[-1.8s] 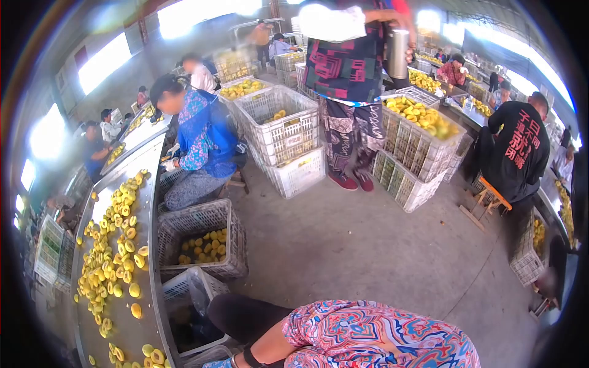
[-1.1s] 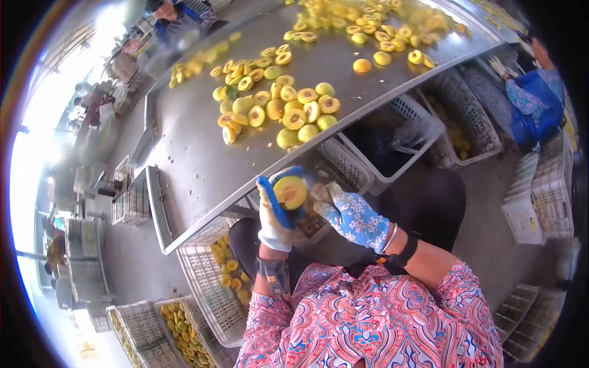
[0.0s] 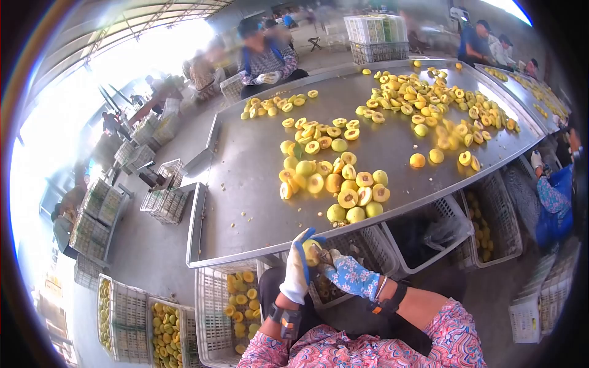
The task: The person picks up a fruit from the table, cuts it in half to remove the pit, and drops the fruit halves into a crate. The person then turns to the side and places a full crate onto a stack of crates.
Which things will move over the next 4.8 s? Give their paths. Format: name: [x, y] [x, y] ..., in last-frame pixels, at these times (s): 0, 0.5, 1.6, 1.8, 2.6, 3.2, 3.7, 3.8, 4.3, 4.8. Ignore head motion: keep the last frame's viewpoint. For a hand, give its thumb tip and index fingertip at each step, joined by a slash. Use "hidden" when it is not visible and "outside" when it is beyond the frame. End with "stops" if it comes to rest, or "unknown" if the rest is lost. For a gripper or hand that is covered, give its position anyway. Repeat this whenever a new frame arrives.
metal pitting knife: [324, 256] [328, 247] [342, 237] [336, 235] [325, 265] [320, 269] [316, 267] [316, 265] [314, 260] [321, 245]
yellow peach half: [311, 252] [318, 251] [322, 250] [311, 251] [317, 258] [315, 259] [316, 257] [317, 255] [291, 257] hidden
left hand: [293, 241]/[312, 232] [305, 240]/[324, 240] [311, 244]/[318, 230] [293, 238]/[315, 233] [309, 249]/[319, 240] [305, 250]/[313, 240] [303, 247]/[316, 243] [304, 247]/[319, 244] [270, 247]/[290, 240] [245, 238]/[238, 228]
right hand: [320, 268]/[325, 260] [324, 264]/[326, 246] [337, 249]/[335, 235] [333, 249]/[334, 238] [325, 274]/[330, 266] [321, 281]/[323, 273] [316, 279]/[317, 287] [317, 272]/[320, 283] [322, 274]/[321, 276] [356, 296]/[358, 295]

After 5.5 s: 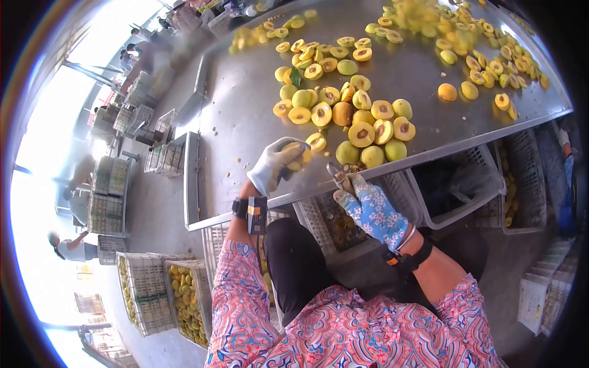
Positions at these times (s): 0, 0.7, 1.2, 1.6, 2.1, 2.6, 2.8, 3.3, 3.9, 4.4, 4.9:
metal pitting knife: [337, 175] [331, 210] [332, 211] [330, 217] [329, 210] [360, 224] [359, 215] [350, 190] [344, 203] [351, 184] [355, 183]
yellow peach half: [295, 156] [313, 201] [321, 200] [324, 200] [322, 190] hidden hidden hidden hidden hidden hidden
yellow peach half: [316, 143] [314, 179] [314, 179] [314, 179] [314, 179] [314, 179] [314, 179] [304, 172] [332, 213] [344, 200] [348, 200]
left hand: [300, 147]/[305, 147] [292, 166]/[325, 187] [304, 184]/[328, 179] [304, 183]/[331, 185] [294, 172]/[331, 170] [244, 216]/[240, 212] [284, 184]/[278, 167] [304, 168]/[303, 153] [316, 190]/[333, 171] [339, 186]/[343, 181] [332, 187]/[343, 182]
right hand: [337, 195]/[343, 181] [332, 223]/[338, 211] [330, 222]/[333, 214] [327, 222]/[329, 230] [330, 223]/[331, 211] [363, 234]/[365, 224] [359, 221]/[364, 214] [353, 207]/[357, 198] [342, 213]/[345, 199] [345, 204]/[346, 188] [346, 203]/[344, 192]

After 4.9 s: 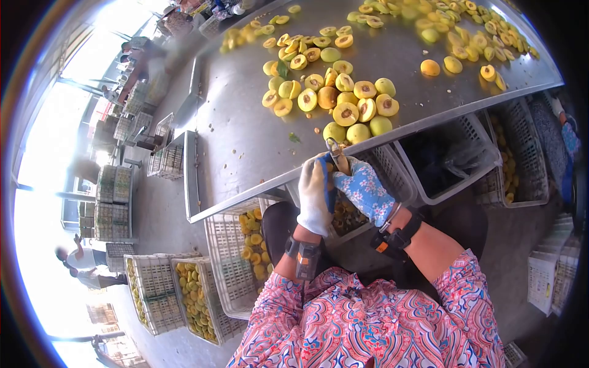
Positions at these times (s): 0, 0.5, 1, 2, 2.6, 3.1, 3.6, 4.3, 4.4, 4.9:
metal pitting knife: [338, 155] [329, 179] [324, 181] [318, 192] [347, 206] [350, 210] [323, 157] [319, 188] [316, 188] [322, 196]
yellow peach half: [328, 167] [308, 174] [313, 169] [308, 177] hidden hidden hidden hidden hidden hidden
yellow peach half: [283, 107] [283, 107] [283, 107] [283, 107] [283, 107] [283, 104] [293, 147] [307, 173] [308, 171] [267, 189]
left hand: [317, 162]/[327, 157] [290, 160]/[313, 153] [296, 161]/[314, 152] [287, 163]/[318, 158] [224, 211]/[217, 205] [286, 108]/[282, 95] [292, 136]/[299, 135] [291, 159]/[310, 153] [291, 159]/[311, 154] [247, 176]/[270, 170]
right hand: [331, 176]/[329, 166] [326, 193]/[333, 185] [324, 196]/[324, 188] [319, 198]/[327, 214] [349, 219]/[347, 213] [354, 218]/[353, 214] [323, 173]/[328, 166] [313, 194]/[313, 196] [313, 195]/[312, 204] [328, 207]/[328, 218]

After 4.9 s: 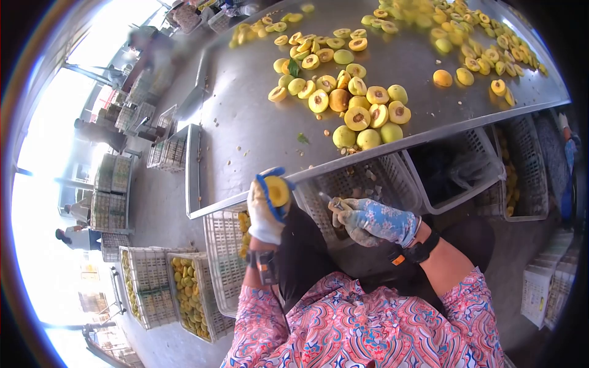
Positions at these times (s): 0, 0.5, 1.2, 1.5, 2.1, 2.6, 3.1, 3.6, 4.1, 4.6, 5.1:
metal pitting knife: [332, 202] [354, 162] [333, 178] [331, 185] [338, 192] [335, 197] [339, 194] [364, 215] [350, 214] [345, 211] [335, 201]
yellow peach half: [318, 101] [319, 99] [319, 162] [319, 173] [328, 174] [332, 176] [336, 173] hidden hidden hidden hidden
yellow peach half: hidden hidden hidden hidden hidden hidden hidden hidden hidden [341, 89] [302, 118]
orange peach half: [339, 100] [339, 100] [339, 100] [339, 100] [339, 100] [339, 100] [339, 100] [339, 100] [339, 100] [326, 123] [297, 152]
left hand: [255, 176]/[278, 171] [311, 104]/[314, 84] [313, 145]/[325, 140] [303, 159]/[322, 150] [314, 161]/[328, 155] [310, 169]/[330, 157] [308, 159]/[335, 153] [245, 220]/[240, 214] [338, 86]/[335, 66] [343, 100]/[345, 87] [304, 133]/[305, 108]
right hand: [338, 214]/[337, 224] [350, 174]/[347, 170] [329, 190]/[333, 181] [327, 200]/[333, 191] [330, 200]/[325, 202] [340, 199]/[345, 219] [341, 203]/[337, 217] [367, 227]/[363, 215] [358, 226]/[360, 221] [351, 219]/[357, 211] [340, 212]/[345, 202]

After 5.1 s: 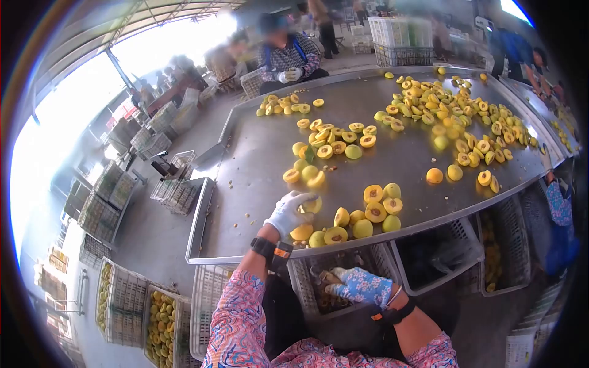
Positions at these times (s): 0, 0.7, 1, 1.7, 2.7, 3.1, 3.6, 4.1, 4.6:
metal pitting knife: [327, 277] [340, 255] [330, 274] [326, 285] [334, 291] [334, 277] [329, 266] [329, 276] [325, 280]
yellow peach half: [311, 204] [318, 266] [321, 267] [323, 268] hidden hidden hidden hidden hidden
orange peach half: [302, 231] [302, 231] [302, 231] [302, 231] [302, 231] [297, 227] [316, 262] [318, 268] [313, 277]
yellow peach half: hidden [301, 214] [301, 214] [301, 214] [301, 214] [300, 201] [303, 207] stops
left hand: [310, 217]/[315, 196] [317, 258]/[324, 247] [312, 254]/[328, 250] [311, 260]/[325, 251] [280, 240]/[279, 228] [301, 230]/[298, 217] [300, 249]/[322, 240] [299, 247]/[323, 249] [314, 246]/[323, 263]
right hand: [330, 285]/[335, 278] [337, 272]/[343, 260] [329, 288]/[336, 275] [324, 290]/[326, 298] [335, 301]/[341, 294] [333, 287]/[338, 279] [326, 280]/[336, 271] [328, 287]/[336, 277] [329, 292]/[336, 284]

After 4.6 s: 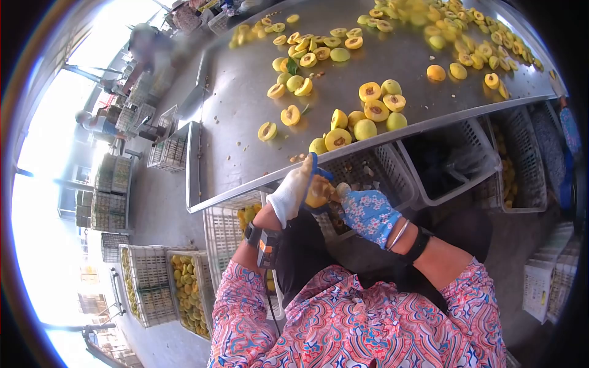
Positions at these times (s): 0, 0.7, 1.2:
orange peach half: [317, 191] [318, 187] [321, 178]
left hand: [310, 154]/[326, 174] [311, 151]/[327, 172] [303, 165]/[314, 157]
right hand: [338, 207]/[344, 196] [334, 208]/[340, 198] [334, 201]/[331, 197]

